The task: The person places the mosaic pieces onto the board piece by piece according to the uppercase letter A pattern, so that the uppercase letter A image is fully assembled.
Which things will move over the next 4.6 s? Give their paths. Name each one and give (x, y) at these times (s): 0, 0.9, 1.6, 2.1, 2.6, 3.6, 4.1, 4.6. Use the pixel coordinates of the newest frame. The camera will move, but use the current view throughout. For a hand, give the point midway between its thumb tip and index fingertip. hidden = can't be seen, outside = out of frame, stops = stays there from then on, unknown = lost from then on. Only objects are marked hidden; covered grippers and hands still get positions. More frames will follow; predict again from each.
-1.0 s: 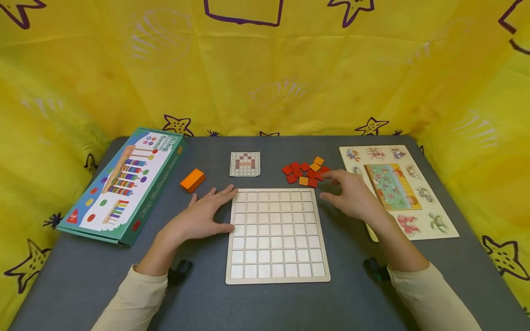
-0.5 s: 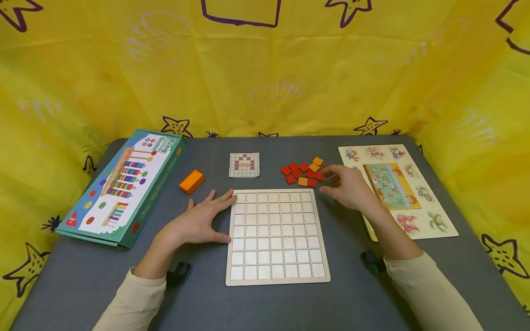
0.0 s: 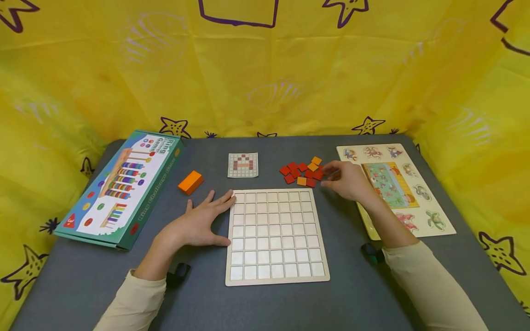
red square mosaic tile: (320, 170) (323, 170) (322, 170) (322, 169) (325, 168) (307, 175) (292, 183) (279, 191)
right hand: (320, 178) (321, 171) (321, 171) (322, 170) (325, 168) (307, 176) (290, 185) (278, 193)

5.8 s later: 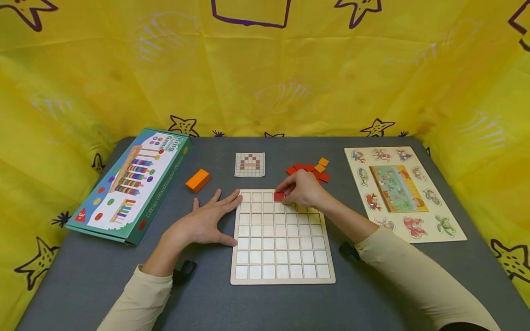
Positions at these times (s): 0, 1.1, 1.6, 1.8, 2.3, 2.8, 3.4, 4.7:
right hand: (277, 199) (281, 194) (295, 189) (299, 188) (313, 181) (322, 178) stops

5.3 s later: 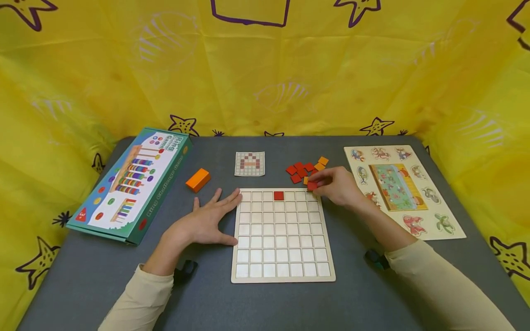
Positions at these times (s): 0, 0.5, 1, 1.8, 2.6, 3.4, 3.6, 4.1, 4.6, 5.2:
red square mosaic tile: (312, 186) (302, 192) (296, 200) (292, 204) stops
right hand: (309, 187) (299, 194) (294, 202) (290, 207) (289, 208) (291, 200) (296, 194) (311, 181) (317, 183) (316, 184)

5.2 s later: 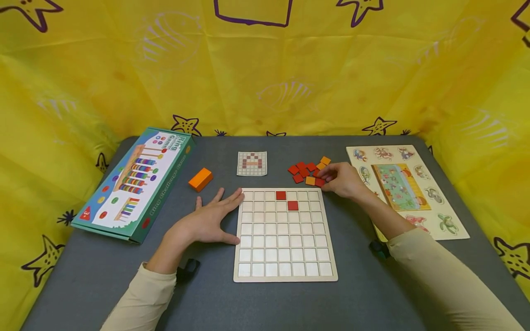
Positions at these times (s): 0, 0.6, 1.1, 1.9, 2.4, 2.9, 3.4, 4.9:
red square mosaic tile: (320, 182) (319, 181) (313, 181) (288, 195) (276, 202) (272, 204) stops
right hand: (318, 184) (318, 182) (311, 183) (285, 197) (273, 204) (269, 206) (267, 208) (276, 199)

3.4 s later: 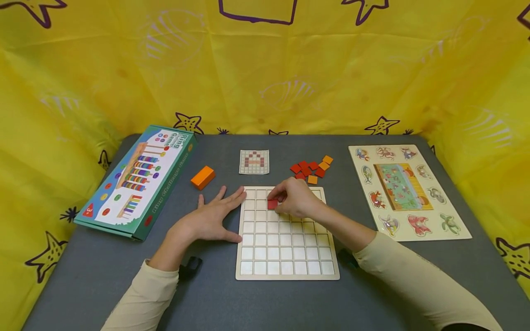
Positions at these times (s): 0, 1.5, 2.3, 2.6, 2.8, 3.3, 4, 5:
right hand: (270, 206) (279, 197) (303, 182) (311, 179) (315, 176) (318, 174) (318, 173) (318, 179)

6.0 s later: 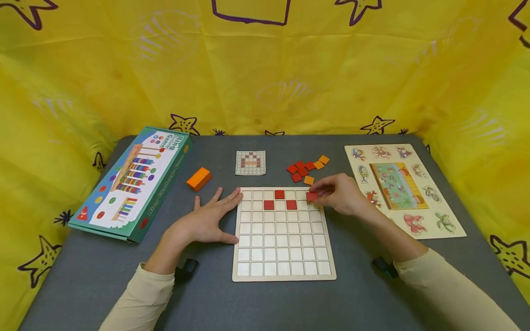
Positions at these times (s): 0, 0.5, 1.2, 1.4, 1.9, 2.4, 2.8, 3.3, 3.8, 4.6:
red square mosaic tile: (311, 196) (306, 208) (304, 214) stops
right hand: (310, 199) (304, 210) (301, 217) (302, 217) (303, 217) (300, 211) (300, 197) (303, 179) (308, 166) (307, 165)

